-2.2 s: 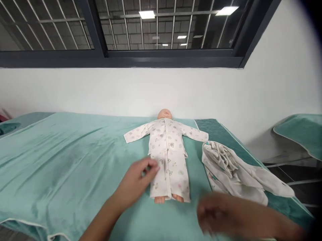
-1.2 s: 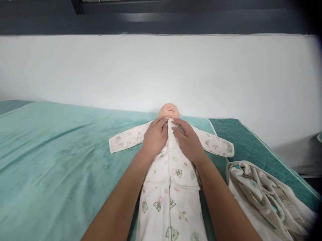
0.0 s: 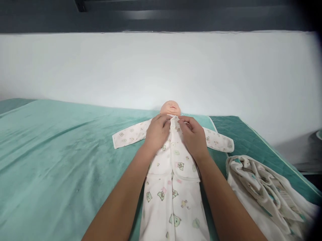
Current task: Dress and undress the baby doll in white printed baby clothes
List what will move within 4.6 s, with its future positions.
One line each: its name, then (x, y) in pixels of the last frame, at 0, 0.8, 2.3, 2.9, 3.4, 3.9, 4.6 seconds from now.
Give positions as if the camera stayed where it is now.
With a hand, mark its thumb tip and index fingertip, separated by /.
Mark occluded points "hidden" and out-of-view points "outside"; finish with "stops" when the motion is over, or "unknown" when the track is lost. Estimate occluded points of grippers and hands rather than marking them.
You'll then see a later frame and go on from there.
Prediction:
left hand: (168, 121)/(175, 118) (169, 133)/(173, 126) (173, 146)/(172, 148) (173, 145)/(172, 149) (172, 148)/(175, 145) (174, 148)/(173, 146) (141, 129)/(142, 129)
right hand: (182, 123)/(178, 120) (180, 136)/(174, 127) (176, 146)/(177, 147) (175, 146)/(176, 146) (176, 145)/(177, 147) (176, 145)/(178, 147) (196, 135)/(196, 132)

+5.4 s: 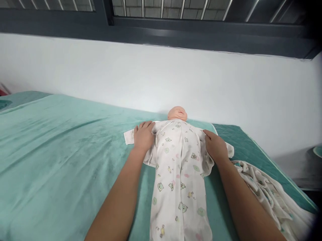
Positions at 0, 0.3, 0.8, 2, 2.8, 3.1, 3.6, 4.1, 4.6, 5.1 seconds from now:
baby doll: (178, 146) (178, 146) (177, 145) (189, 146) (179, 144) (179, 144) (182, 143) (175, 142) (173, 141) (165, 137)
white printed baby shirt: (153, 144) (152, 145) (151, 147) (156, 147) (153, 147) (207, 150) (212, 147) (208, 148) stops
left hand: (149, 132)/(155, 123) (149, 130)/(153, 123) (150, 132)/(152, 125) (143, 131)/(142, 124) (148, 131)/(147, 123) (153, 129)/(153, 120) (199, 132)/(197, 133) (198, 135)/(198, 134) (198, 136)/(200, 134) (190, 124)/(193, 122)
right hand: (207, 135)/(201, 130) (205, 131)/(202, 125) (154, 132)/(153, 129) (163, 126)/(161, 122) (197, 132)/(200, 125) (207, 136)/(206, 130) (203, 132)/(203, 131) (209, 133)/(205, 133) (210, 132)/(207, 134) (215, 131)/(213, 132)

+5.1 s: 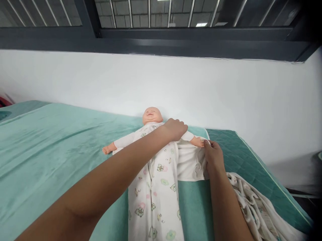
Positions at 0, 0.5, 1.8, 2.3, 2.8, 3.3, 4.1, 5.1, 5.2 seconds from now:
baby doll: (152, 147) (159, 151) (162, 147) stops
white printed baby shirt: (192, 161) (200, 169) stops
white printed baby pants: (154, 189) (154, 189) (155, 201) (156, 209) (154, 218) (154, 225) (156, 213) stops
left hand: (178, 134)/(182, 132) (188, 142)/(190, 139) (155, 146)/(159, 142) (162, 154)/(158, 147) (161, 158)/(155, 156) (155, 164)/(151, 164) (155, 154)/(155, 152) (153, 165)/(151, 168) (153, 165)/(150, 169)
right hand: (205, 141)/(204, 140) (217, 142)/(219, 135) (166, 149)/(169, 146) (170, 151)/(172, 157) (165, 155)/(167, 153) (163, 174)/(173, 171) (161, 170)/(169, 159) (168, 165)/(171, 165) (168, 165)/(171, 167)

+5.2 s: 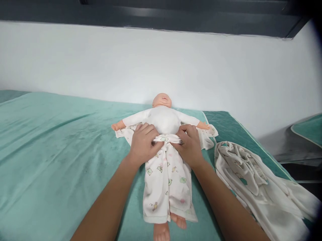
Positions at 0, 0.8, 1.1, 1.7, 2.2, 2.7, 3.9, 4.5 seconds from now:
white printed baby pants: (168, 176) (169, 181) (169, 181) (168, 182) (168, 182) (168, 180) (167, 176) (165, 183)
left hand: (159, 138)/(156, 142) (155, 146)/(154, 151) (155, 148)/(154, 151) (155, 149)/(155, 152) (155, 149)/(153, 152) (143, 159)/(152, 147) (142, 163)/(149, 160) (142, 165)/(150, 161)
right hand: (173, 139)/(176, 140) (174, 142)/(180, 147) (176, 146)/(180, 149) (176, 155)/(183, 153) (178, 159)/(184, 159) (178, 166)/(182, 157) (177, 156)/(183, 152) (175, 176)/(180, 176)

